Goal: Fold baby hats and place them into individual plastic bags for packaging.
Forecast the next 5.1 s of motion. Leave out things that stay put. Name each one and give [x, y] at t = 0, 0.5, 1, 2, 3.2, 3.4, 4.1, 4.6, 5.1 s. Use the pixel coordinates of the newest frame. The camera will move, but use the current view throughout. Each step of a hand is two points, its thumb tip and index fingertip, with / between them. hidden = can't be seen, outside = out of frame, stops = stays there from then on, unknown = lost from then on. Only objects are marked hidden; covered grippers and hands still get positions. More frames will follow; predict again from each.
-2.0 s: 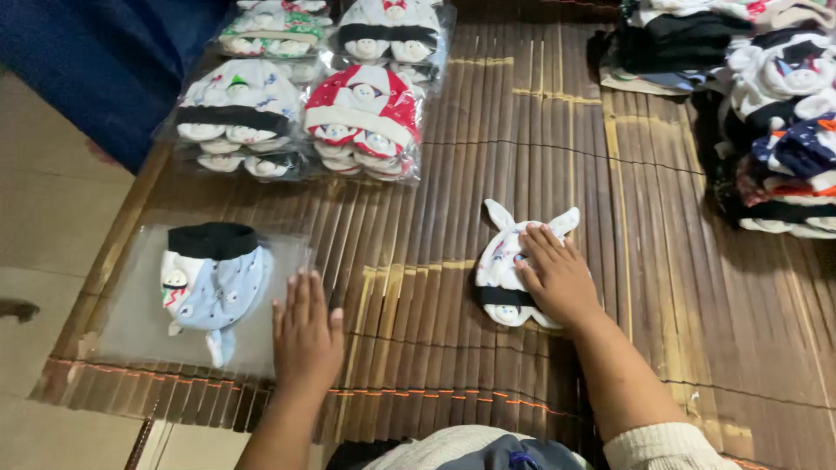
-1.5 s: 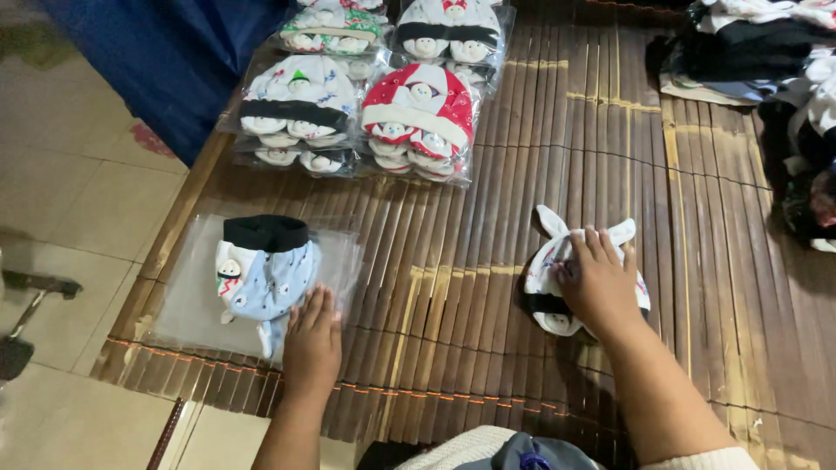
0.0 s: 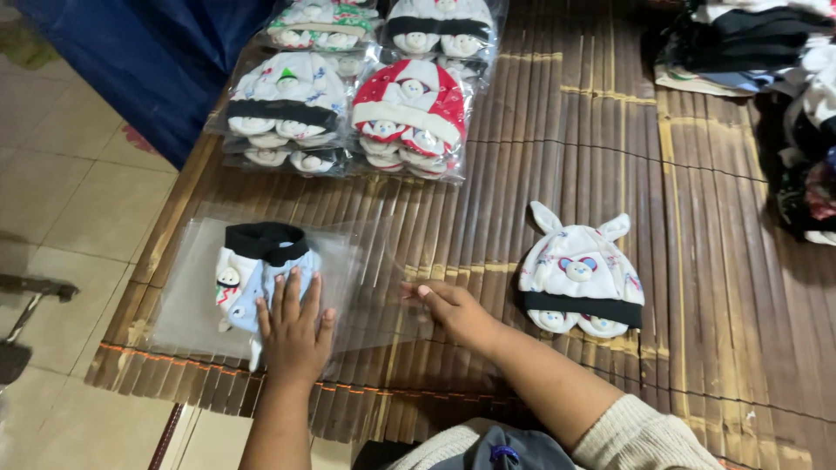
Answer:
white baby hat with ears and black band: [580, 277] [580, 277] [580, 277] [579, 277] [620, 284] [619, 283] [621, 276] [609, 263] [610, 269]
clear plastic bag: [342, 290] [420, 296] [458, 321] [476, 293] [476, 280] [483, 279] [491, 277] stops
left hand: [331, 310]/[318, 275] [393, 318]/[371, 276] [362, 299]/[340, 270] [524, 312]/[516, 271] [525, 322]/[521, 281] [552, 314]/[535, 295] [606, 318]/[615, 308] [606, 319]/[600, 318] [600, 322]/[593, 311]
right hand: [411, 288]/[395, 289] [490, 309]/[480, 295] [522, 342]/[508, 288] [617, 298]/[641, 307] [644, 280]/[670, 263] [638, 286]/[673, 264] [635, 285]/[678, 266] [626, 297]/[637, 264] [608, 319]/[601, 283]

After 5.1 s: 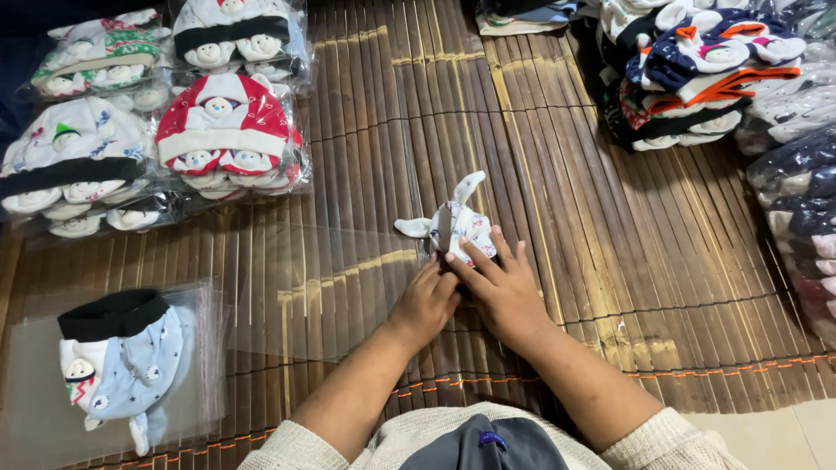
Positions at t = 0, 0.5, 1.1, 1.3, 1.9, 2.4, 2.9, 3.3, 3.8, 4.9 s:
white baby hat with ears and black band: [461, 238] [465, 241] [469, 244] [469, 243] [468, 241] [467, 240] [466, 241] [464, 240] [465, 239] [457, 271]
clear plastic bag: [323, 292] [323, 292] [328, 293] [331, 287] [341, 264] [341, 264] [343, 263] [345, 261] [337, 254] [340, 240]
left hand: [465, 290]/[457, 282] [457, 290]/[452, 271] [420, 314]/[381, 283] [419, 315]/[385, 282] [406, 301]/[394, 272] [402, 295]/[391, 278] [402, 302]/[392, 280] [388, 299]/[421, 293] [368, 298]/[381, 273] [396, 295]/[387, 255]
right hand: [469, 286]/[450, 256] [464, 291]/[451, 263] [470, 282]/[455, 261] [475, 282]/[457, 260] [482, 282]/[468, 258] [482, 281]/[467, 256] [483, 285]/[466, 256] [482, 285]/[465, 256] [482, 286]/[466, 255] [471, 326]/[462, 302]

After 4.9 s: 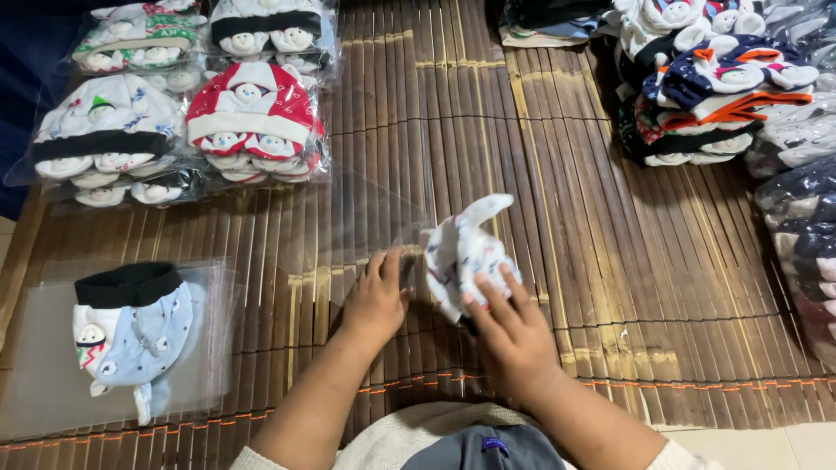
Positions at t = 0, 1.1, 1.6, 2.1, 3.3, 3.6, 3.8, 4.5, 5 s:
white baby hat with ears and black band: [468, 268] [437, 305] [440, 323] [442, 294] [464, 254] [454, 256] [453, 256] [450, 246] [443, 257]
clear plastic bag: [355, 228] [359, 236] [365, 236] [377, 233] [427, 233] [429, 232] [429, 233] [433, 245] [436, 256]
left hand: [402, 290]/[397, 249] [404, 289]/[414, 255] [400, 301]/[419, 261] [397, 284]/[406, 245] [492, 297]/[499, 266] [485, 310]/[498, 273] [473, 307]/[483, 271] [495, 332]/[496, 286] [483, 332]/[487, 288]
right hand: [477, 322]/[470, 297] [476, 356]/[445, 319] [476, 368]/[442, 342] [479, 328]/[454, 293] [490, 284]/[502, 260] [471, 313]/[488, 257] [481, 312]/[488, 267] [472, 284]/[482, 251] [475, 320]/[478, 293]

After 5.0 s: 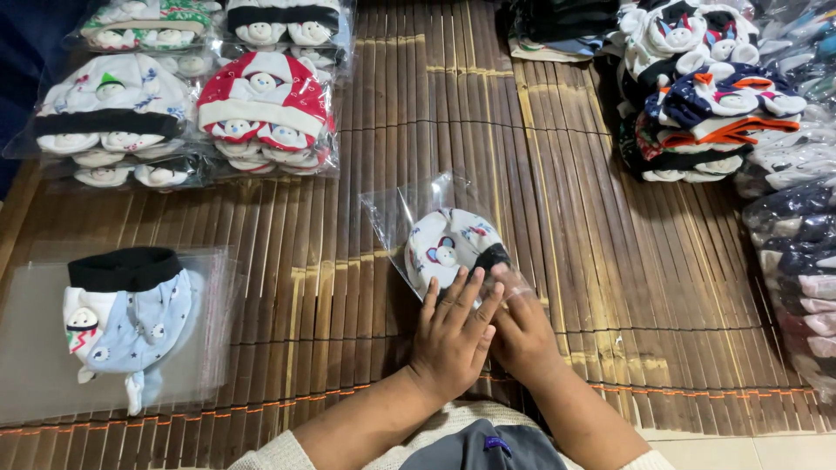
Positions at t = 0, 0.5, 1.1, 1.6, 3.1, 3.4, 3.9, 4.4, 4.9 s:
white baby hat with ears and black band: [455, 253] [455, 254] [438, 235] [428, 223] [443, 232] [450, 252] stops
clear plastic bag: [448, 252] [448, 251] [442, 251] [435, 242] [450, 264] [457, 285] [457, 285] [450, 285] [446, 286]
left hand: [492, 329]/[499, 286] [491, 338]/[503, 299] [489, 338]/[501, 300] [484, 338]/[497, 299] [396, 268]/[373, 233] [388, 276]/[376, 241] [447, 239]/[443, 197] [442, 241]/[437, 202] [440, 240]/[435, 205]
right hand: [483, 317]/[487, 290] [459, 307]/[442, 274] [419, 288]/[412, 245] [409, 269]/[404, 231] [509, 265]/[515, 268] [524, 304]/[528, 308] [456, 239]/[454, 202] [449, 241]/[447, 206] [448, 237]/[446, 209]

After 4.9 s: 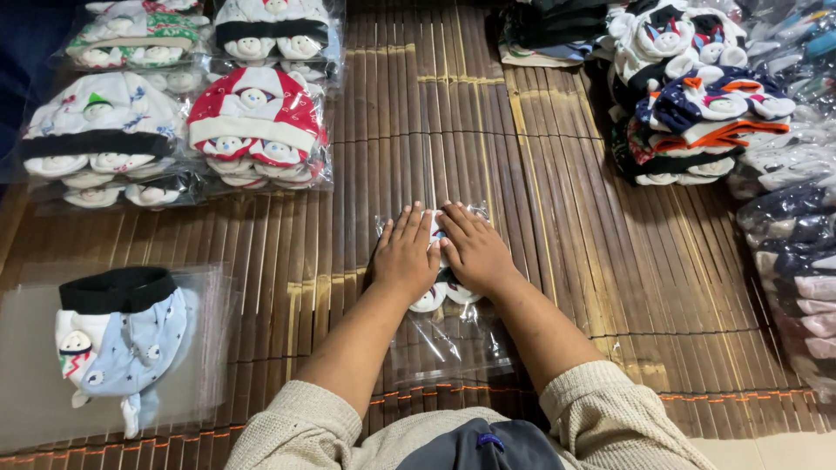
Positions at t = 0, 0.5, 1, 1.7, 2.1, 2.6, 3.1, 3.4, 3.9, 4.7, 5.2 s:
white baby hat with ears and black band: [440, 260] [439, 264] [438, 259] [441, 259] [448, 255] [447, 261] [446, 259] [446, 261] [449, 259] [445, 252] [451, 246]
clear plastic bag: [441, 291] [442, 296] [446, 292] [444, 290] [453, 291] [452, 295] [451, 294] [452, 294] [455, 293] [448, 270] [452, 250]
left hand: [435, 246]/[428, 211] [437, 251]/[424, 211] [425, 244]/[404, 202] [435, 264]/[432, 223] [422, 257]/[404, 213] [381, 314]/[360, 273] [389, 316]/[369, 274] [384, 317]/[374, 286] [394, 329]/[396, 326] [378, 298]/[383, 295] [384, 297]/[382, 297]
right hand: [442, 243]/[440, 214] [444, 247]/[452, 209] [453, 243]/[463, 200] [442, 270]/[438, 232] [470, 259]/[480, 213] [520, 302]/[516, 287] [517, 307]/[516, 304] [521, 306]/[521, 305] [519, 314]/[518, 312] [530, 290]/[526, 287] [533, 296]/[535, 291]

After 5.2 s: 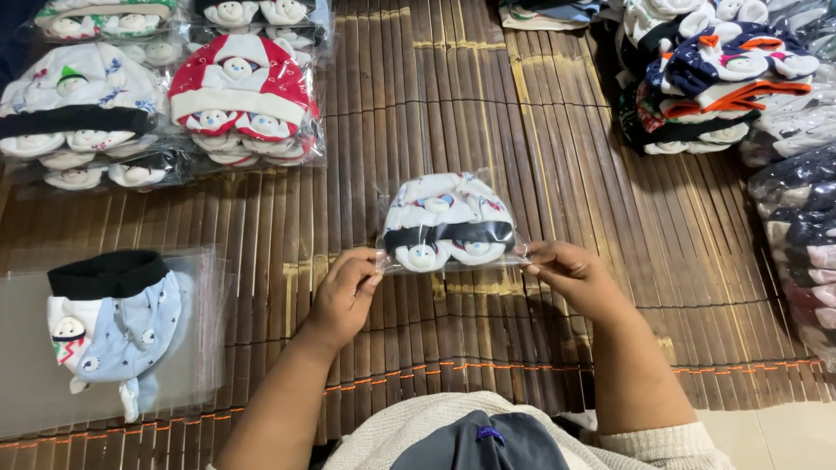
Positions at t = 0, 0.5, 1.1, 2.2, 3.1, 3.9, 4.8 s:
white baby hat with ears and black band: [448, 222] [447, 230] [454, 234] [450, 253] [455, 260] stops
clear plastic bag: [449, 226] [449, 231] [455, 236] [451, 254] [454, 262] stops
left hand: [381, 275]/[379, 276] [390, 285]/[388, 282] [393, 286]/[389, 282] [385, 299]/[378, 302] [394, 235]/[391, 241] [389, 223]/[376, 221] [446, 252]/[447, 208]
right hand: [532, 271]/[534, 266] [515, 281]/[520, 277] [521, 281]/[527, 283] [517, 295]/[524, 294] [516, 244]/[515, 247] [519, 218]/[518, 219] [448, 246]/[454, 211]

